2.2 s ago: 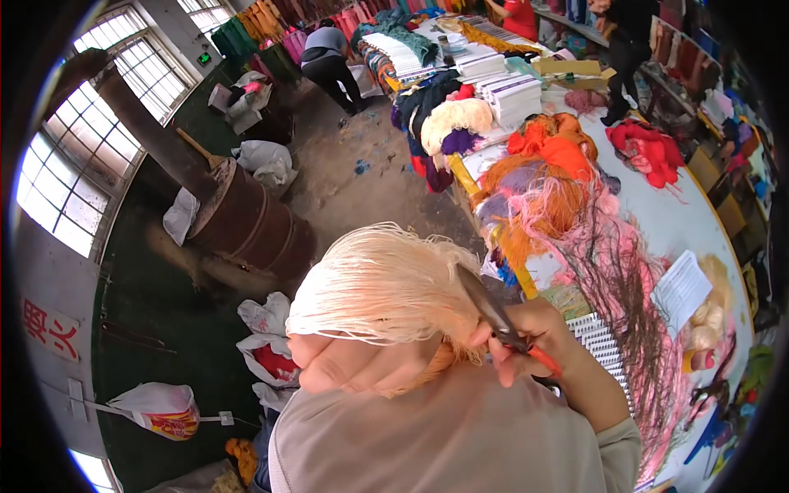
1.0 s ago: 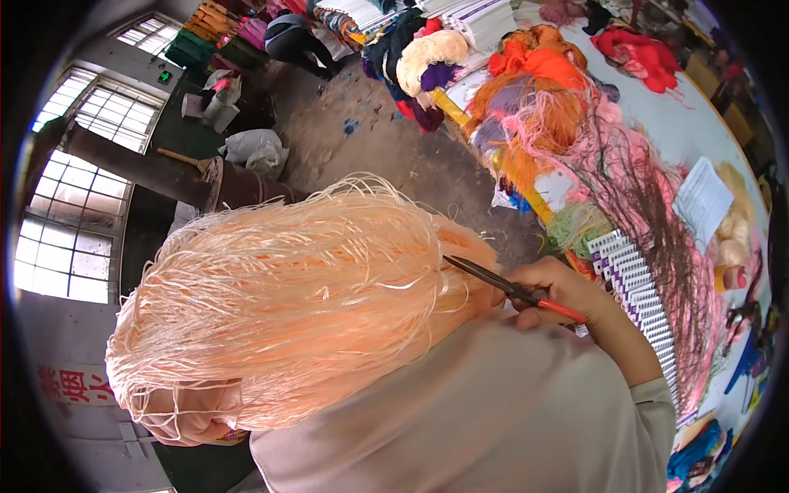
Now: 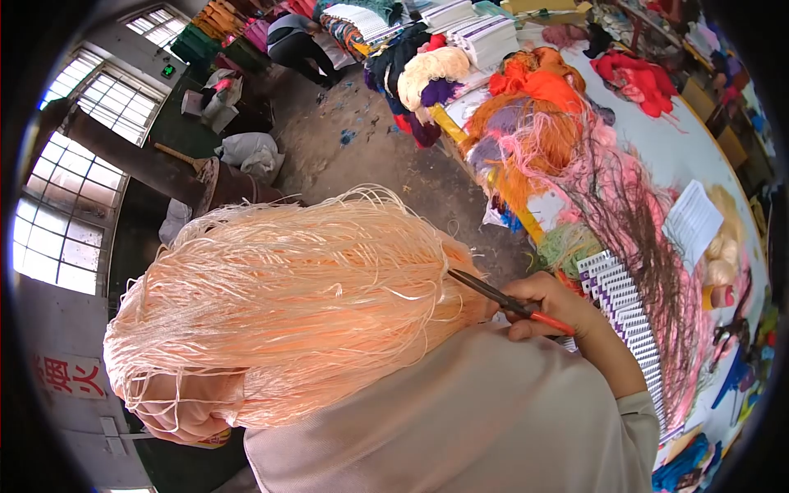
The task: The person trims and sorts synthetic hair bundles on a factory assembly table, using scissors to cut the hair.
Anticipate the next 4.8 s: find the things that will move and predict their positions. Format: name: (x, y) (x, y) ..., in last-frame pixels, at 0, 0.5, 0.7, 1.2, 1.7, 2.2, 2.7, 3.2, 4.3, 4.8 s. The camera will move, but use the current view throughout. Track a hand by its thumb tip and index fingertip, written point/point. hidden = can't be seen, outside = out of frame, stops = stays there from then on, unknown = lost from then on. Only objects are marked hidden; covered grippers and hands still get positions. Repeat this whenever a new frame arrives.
large peach hair bundle: (284, 302) (285, 301) (307, 300) (577, 278) (603, 307) (681, 364) (632, 355) (463, 284) (582, 431) (577, 438)
red-handled scissors: (515, 306) (510, 300) (524, 303) (652, 338) (689, 417) (696, 400) stops
tangled tuft of pale scrap fibers: hidden hidden hidden hidden hidden hidden hidden (608, 344) (618, 407) (618, 415)
left hand: (276, 383)/(283, 386) (270, 388)/(278, 388) (277, 382)/(284, 382) (522, 319)/(529, 321) (597, 252)/(600, 251) (717, 341)/(695, 273) (649, 332)/(652, 313) (513, 290)/(510, 285) (570, 461)/(565, 457) (556, 471)/(564, 466)
right hand: (507, 345)/(495, 313) (500, 344)/(488, 307) (512, 343)/(503, 308) (650, 329)/(646, 327) (685, 413)/(686, 412) (699, 394)/(703, 398) (637, 377)/(647, 355) (623, 356)/(623, 356) (630, 412)/(634, 408) (615, 428)/(621, 412)

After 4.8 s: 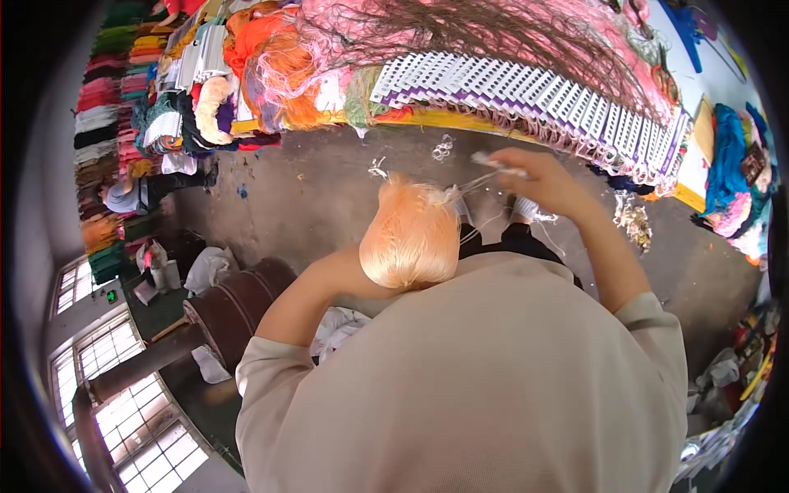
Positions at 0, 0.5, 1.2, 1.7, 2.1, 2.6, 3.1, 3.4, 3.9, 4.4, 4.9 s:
large peach hair bundle: (409, 240) (427, 242) (354, 205) (284, 182) (258, 202) (370, 172) (561, 162) (542, 201) (384, 208) (252, 273) (260, 423)
tangled tuft of pale scrap fibers: (493, 166) (490, 157) (617, 181) (663, 225) (659, 214) (755, 159) hidden hidden (725, 111) (545, 161) (382, 223)
left hand: (427, 293)/(442, 280) (425, 309)/(443, 285) (279, 242)/(307, 250) (110, 227)/(126, 253) (109, 225)/(121, 236) (314, 145)/(327, 126) (620, 173)/(626, 182) (515, 186)/(531, 204) (289, 165)/(289, 169) (172, 376)/(180, 360) (166, 467)/(171, 450)
right hand: (506, 181)/(496, 160) (505, 154)/(507, 150) (634, 179)/(633, 176) (677, 228)/(676, 229) (667, 214)/(664, 213) (764, 164)/(759, 162) unknown

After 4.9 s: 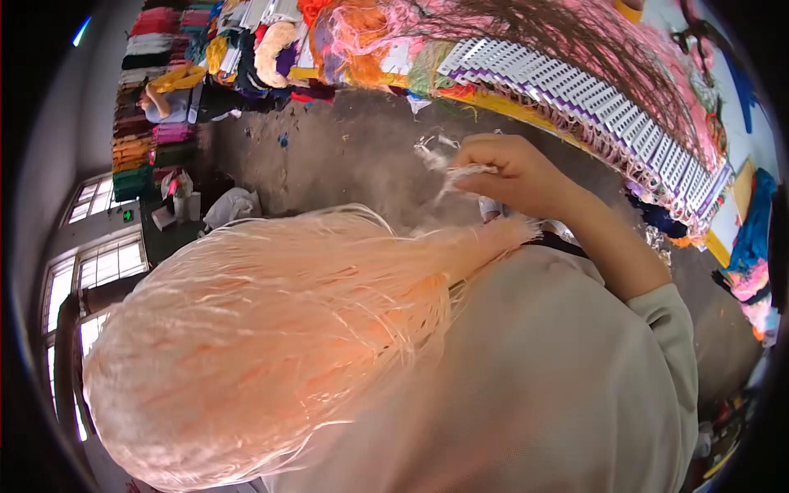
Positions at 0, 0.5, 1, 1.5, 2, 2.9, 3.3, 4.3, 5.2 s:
large peach hair bundle: (253, 339) (256, 342) (232, 314) (236, 265) (211, 201) (320, 129) (353, 110) (497, 146) (553, 193)
tangled tuft of pale scrap fibers: (441, 163) (424, 146) (436, 198) (466, 173) (556, 196) (520, 264) (480, 275) (494, 338) (650, 249)
left hand: (128, 360)/(141, 343) (117, 374)/(133, 365) (105, 366)/(125, 363) (109, 322)/(127, 329) (149, 197)/(152, 196) (284, 112)/(282, 113) (330, 90)/(335, 92) (481, 142)/(476, 140) (527, 193)/(521, 187)
right hand: (468, 185)/(460, 177) (426, 173)/(420, 160) (442, 237)/(423, 230) (487, 176)/(475, 174) (567, 190)/(567, 198) (531, 251)/(528, 262) (487, 283)/(486, 288) (485, 364)/(479, 366) (664, 355)/(669, 354)

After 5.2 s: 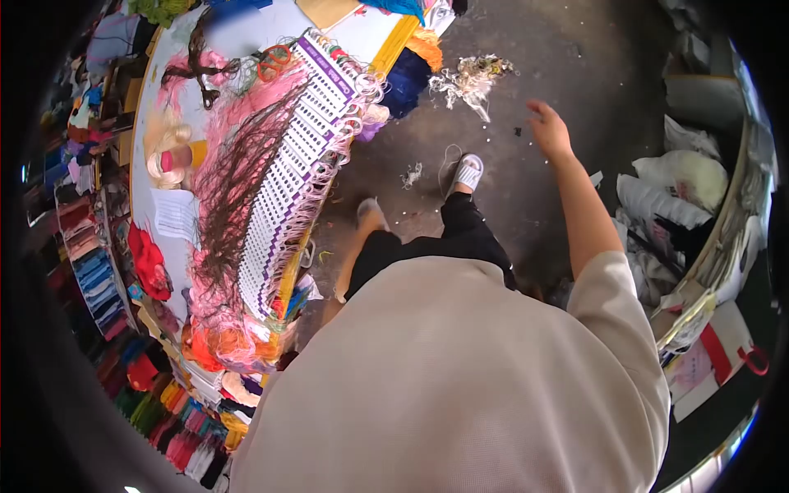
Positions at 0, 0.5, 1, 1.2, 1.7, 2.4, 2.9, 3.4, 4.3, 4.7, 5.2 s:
large peach hair bundle: (355, 253) (391, 235) (387, 247) (390, 283) (437, 343) (467, 295) (470, 292) (462, 294) (424, 465) (425, 467) (437, 482)
single long pale strand: (435, 195) (435, 195) (435, 195) (435, 195) (435, 195) (435, 195) (429, 237) (420, 269) (454, 486) (431, 485) (400, 474)
left hand: (349, 283)/(347, 284) (376, 295)/(374, 296) (387, 289)/(386, 294) (397, 309)/(399, 312) (446, 367)/(447, 363) (486, 308)/(482, 309) (482, 307)/(480, 308) (479, 308)/(479, 309) (411, 470)/(408, 468) (405, 475)/(398, 470) (419, 488)/(417, 484)
right hand: (528, 120)/(532, 106) (550, 191)/(550, 192) (578, 208)/(577, 209) (582, 208)/(582, 210) (495, 206)/(495, 203) (440, 190)/(439, 188) (439, 190)/(438, 188) (468, 210)/(470, 207) (452, 477)/(447, 476) outside (348, 477)/(346, 477)

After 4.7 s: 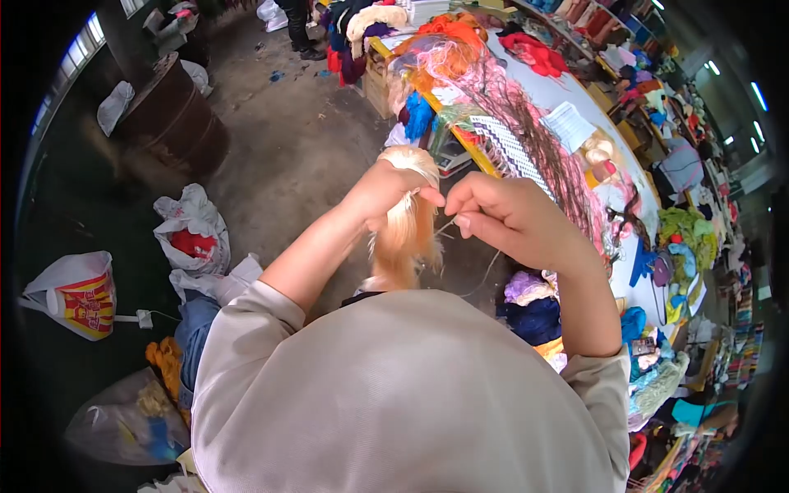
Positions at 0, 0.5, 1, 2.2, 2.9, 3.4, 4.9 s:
large peach hair bundle: (407, 210) (404, 220) (405, 208) (415, 186) (402, 188) (397, 191) (367, 175)
single long pale strand: (450, 227) (461, 193) (429, 184) hidden hidden hidden hidden
left hand: (425, 180)/(435, 178) (420, 191)/(435, 197) (416, 170)/(448, 170) (437, 176)/(455, 170) (421, 177)/(439, 164) (422, 180)/(441, 172) (302, 140)/(385, 114)
right hand: (466, 222)/(460, 211) (477, 125)/(472, 119) (487, 151)/(489, 145) (454, 198)/(454, 195) (444, 204)/(436, 204) (442, 193)/(445, 181) (409, 231)/(403, 211)

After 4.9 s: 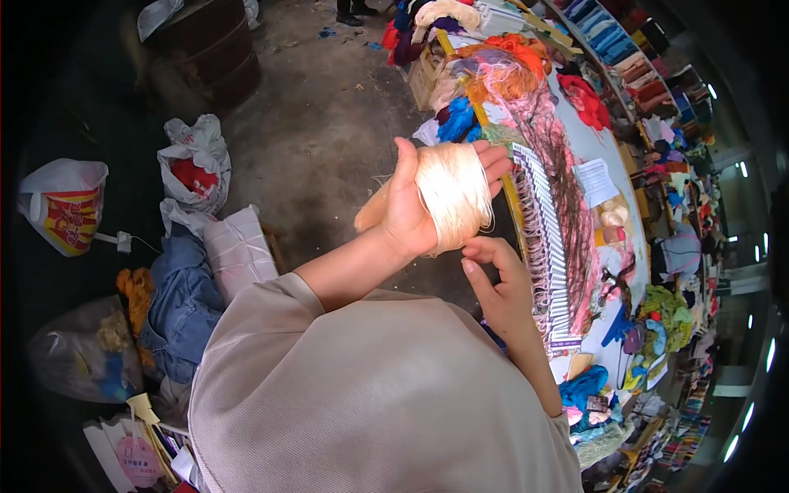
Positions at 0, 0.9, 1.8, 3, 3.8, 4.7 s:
large peach hair bundle: (450, 197) (474, 183) (506, 172) (548, 279) (589, 310) (594, 356)
thin peach hair bundle: hidden hidden hidden (555, 380) (582, 443) (614, 367)
left hand: (394, 133)/(487, 141) (493, 178)/(512, 176) (526, 189)/(536, 182) (561, 242)/(561, 251) (594, 314)/(585, 320) (578, 370)/(567, 383)
right hand: (470, 265)/(471, 244) (516, 197)/(511, 198) (527, 209)/(527, 210) (588, 415)/(587, 415) (572, 404)/(595, 374) (619, 348)/(622, 343)

